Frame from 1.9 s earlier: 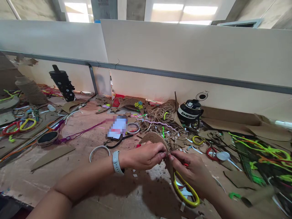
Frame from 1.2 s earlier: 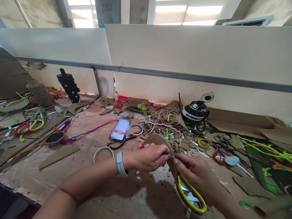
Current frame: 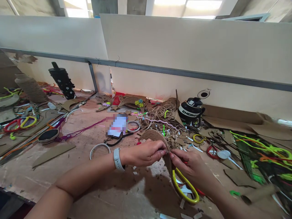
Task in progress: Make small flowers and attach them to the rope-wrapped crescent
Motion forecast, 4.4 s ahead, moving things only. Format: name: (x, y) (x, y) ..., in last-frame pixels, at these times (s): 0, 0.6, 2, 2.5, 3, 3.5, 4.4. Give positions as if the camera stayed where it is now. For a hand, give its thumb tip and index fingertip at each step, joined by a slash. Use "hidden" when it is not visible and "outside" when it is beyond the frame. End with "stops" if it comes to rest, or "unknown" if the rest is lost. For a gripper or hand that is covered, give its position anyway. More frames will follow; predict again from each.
rope-wrapped crescent: (166, 150) (166, 149) (160, 152) (149, 159) (149, 152) (155, 151) (160, 148)
left hand: (167, 153)/(165, 155) (165, 153)/(163, 155) (163, 143)/(158, 147) (164, 149)/(161, 152) (162, 142)/(164, 147) (163, 146)/(163, 149) (163, 150)/(163, 149)
right hand: (170, 153)/(175, 167) (170, 154)/(176, 168) (173, 149)/(172, 157) (167, 147)/(171, 158) (169, 141)/(172, 151) (168, 147)/(168, 145) (168, 146)/(167, 147)

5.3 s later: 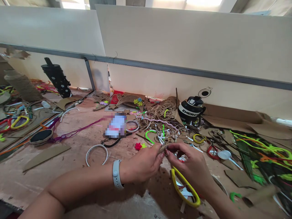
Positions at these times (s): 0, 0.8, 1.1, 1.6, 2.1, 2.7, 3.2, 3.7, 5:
rope-wrapped crescent: (162, 150) (161, 152) (161, 152) (161, 153) (161, 153) (159, 153) (152, 161) (151, 162) (149, 157)
left hand: (164, 154)/(164, 153) (163, 157)/(164, 157) (164, 157)/(166, 157) (163, 157)/(165, 157) (163, 158)/(165, 157) (164, 156)/(166, 158) (158, 152)/(162, 153) (166, 149)/(163, 157) (164, 145)/(165, 148)
right hand: (168, 150)/(167, 150) (171, 153)/(167, 153) (170, 154)/(167, 154) (170, 155)/(166, 154) (171, 155)/(168, 156) (169, 154)/(168, 158) (174, 147)/(172, 143) (172, 150)/(173, 157) (175, 143)/(174, 148)

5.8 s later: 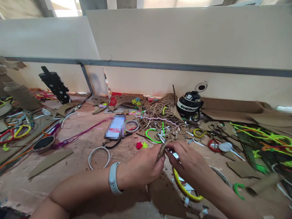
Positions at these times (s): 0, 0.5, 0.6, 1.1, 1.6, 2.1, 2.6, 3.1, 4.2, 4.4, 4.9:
rope-wrapped crescent: (161, 153) (161, 153) (161, 153) (160, 155) (154, 169) (150, 163) (148, 167) stops
left hand: (165, 158)/(166, 153) (165, 159)/(168, 155) (165, 160)/(168, 156) (164, 159)/(167, 158) (164, 156)/(165, 162) (164, 152)/(162, 158) (164, 150)/(164, 154) (163, 150)/(163, 155) (165, 152)/(164, 156) (165, 152)/(164, 156) (164, 153)/(166, 157)
right hand: (169, 150)/(166, 150) (170, 152)/(166, 151) (171, 151)/(167, 151) (172, 152)/(167, 153) (170, 152)/(167, 155) (169, 151)/(166, 155) (167, 150)/(166, 154) (165, 152)/(164, 155) stops

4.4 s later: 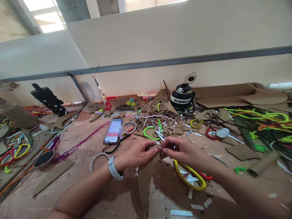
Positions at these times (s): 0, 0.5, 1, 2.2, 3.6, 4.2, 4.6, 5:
left hand: (161, 148)/(161, 153) (160, 149)/(163, 152) (160, 150)/(164, 153) (160, 153)/(167, 155) (163, 155)/(165, 157) (162, 155)/(164, 157) (162, 153)/(167, 156) (161, 155)/(166, 156)
right hand: (162, 149)/(162, 152) (161, 149)/(163, 153) (162, 149)/(163, 154) (162, 152)/(163, 158) (164, 154)/(164, 160) (164, 154)/(164, 160) (165, 155)/(165, 159) (166, 155)/(165, 159)

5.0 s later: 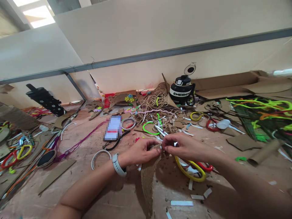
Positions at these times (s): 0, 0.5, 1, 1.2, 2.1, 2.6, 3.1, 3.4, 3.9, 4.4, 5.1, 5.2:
rope-wrapped crescent: (149, 165) (151, 166) (150, 173) (150, 174) (149, 177) (149, 175) (150, 180) (150, 181) (147, 159) (132, 137) (126, 135) (127, 139)
left hand: (161, 150)/(166, 150) (160, 149)/(163, 151) (159, 155)/(163, 142) (160, 156)/(164, 140) (158, 154)/(163, 140) (158, 151)/(161, 138) (159, 152)/(162, 140) (159, 153)/(162, 141) (154, 143)/(158, 135) (136, 124)/(141, 117) (131, 122)/(134, 118) (132, 126)/(134, 123)
right hand: (166, 149)/(165, 153) (163, 148)/(164, 152) (165, 153)/(167, 157) (166, 154)/(169, 159) (164, 152)/(167, 157) (162, 150)/(160, 152) (161, 149)/(163, 153) (161, 149)/(164, 154) (172, 140)/(174, 144) (170, 127)/(170, 127) (152, 151)/(153, 150) (151, 148)/(154, 149)

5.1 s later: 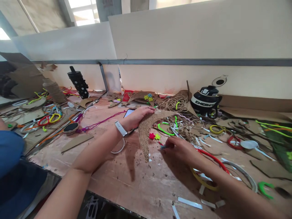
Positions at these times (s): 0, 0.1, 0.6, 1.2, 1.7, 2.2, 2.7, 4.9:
rope-wrapped crescent: (146, 125) (146, 129) (144, 139) (150, 151) (151, 154) stops
small blue flower: (162, 148) (165, 144) (176, 131) (167, 138) (165, 141) (168, 141) stops
left hand: (155, 114)/(157, 112) (154, 119)/(156, 117) (153, 129)/(153, 128) (160, 137)/(162, 138) (164, 141)/(164, 142) (166, 143)/(165, 142) (166, 143)/(165, 143) (169, 136)/(162, 146)
right hand: (166, 148)/(167, 148) (166, 145)/(169, 147) (175, 133)/(173, 132) (169, 140)/(170, 143) (169, 141)/(169, 145) (169, 141)/(171, 145) (169, 142)/(172, 146) (170, 148)/(172, 152)

